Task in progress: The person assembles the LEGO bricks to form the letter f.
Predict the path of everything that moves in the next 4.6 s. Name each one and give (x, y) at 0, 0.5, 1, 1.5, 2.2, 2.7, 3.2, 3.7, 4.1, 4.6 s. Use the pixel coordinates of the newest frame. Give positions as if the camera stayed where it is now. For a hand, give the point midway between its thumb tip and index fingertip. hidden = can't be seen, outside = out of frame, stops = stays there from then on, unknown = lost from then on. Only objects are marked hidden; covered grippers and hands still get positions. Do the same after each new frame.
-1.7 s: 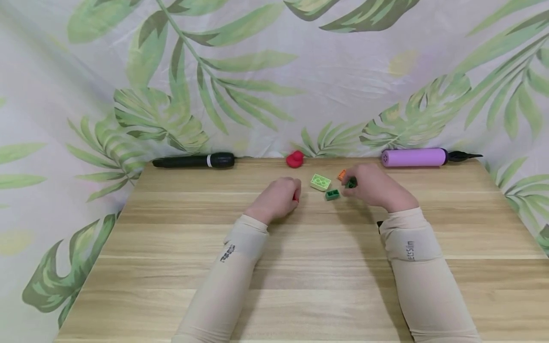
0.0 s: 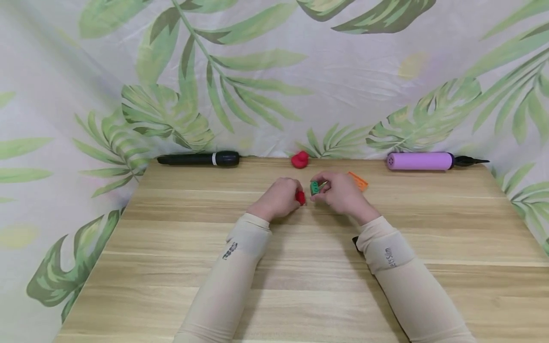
small dark green brick: (315, 188) (308, 191) (307, 194) stops
right hand: (301, 190) (296, 194) (295, 197) (293, 199) (292, 198) (293, 197) (328, 176) (350, 171) (345, 179) (337, 177)

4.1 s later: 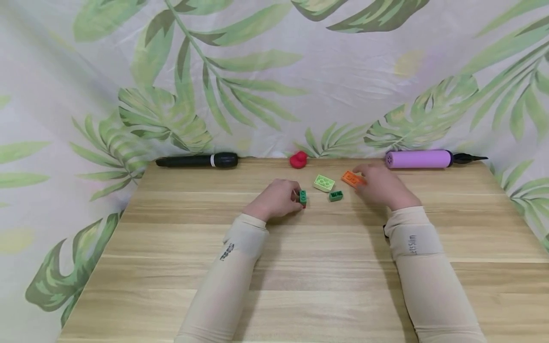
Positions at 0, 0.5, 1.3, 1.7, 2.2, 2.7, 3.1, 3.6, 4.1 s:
flat orange brick: (353, 179) (349, 178) (321, 173) (318, 171) (308, 187) (307, 192) stops
right hand: (344, 178) (335, 177) (311, 168) (308, 170) (298, 187) (296, 193) stops

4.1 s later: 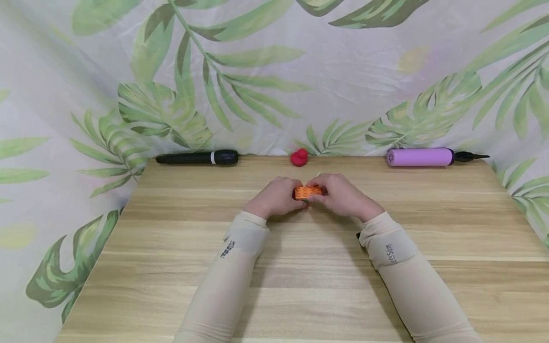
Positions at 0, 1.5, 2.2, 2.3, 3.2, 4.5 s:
small dark green brick: hidden (343, 185) (346, 178) (345, 177) (337, 163) (305, 185)
right hand: (296, 194) (330, 180) (333, 179) (330, 178) (322, 164) (294, 188)

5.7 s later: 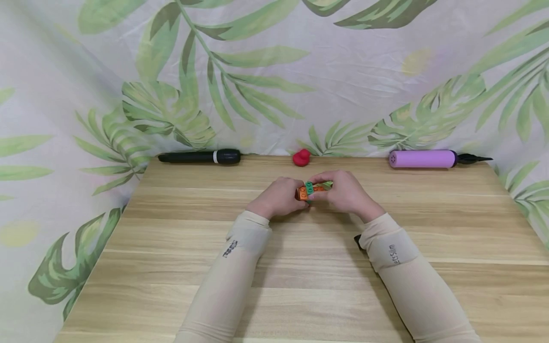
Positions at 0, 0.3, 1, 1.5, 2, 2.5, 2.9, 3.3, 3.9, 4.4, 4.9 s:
light green brick: (327, 185) (327, 185) (327, 185) (330, 188) (336, 168) (337, 169) (339, 165) (345, 158) (341, 161) (327, 166) (324, 168)
right hand: (299, 189) (298, 191) (301, 188) (313, 191) (314, 172) (321, 166) (321, 163) (332, 156) (328, 159) (309, 165) (306, 167)

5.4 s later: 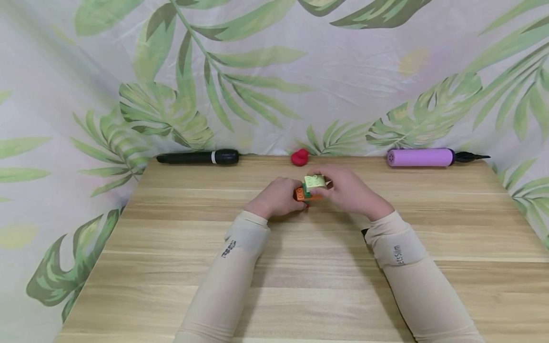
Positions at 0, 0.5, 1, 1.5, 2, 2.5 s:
flat orange brick: (305, 194) (302, 194) (301, 194) (309, 194) (316, 192) (316, 194)

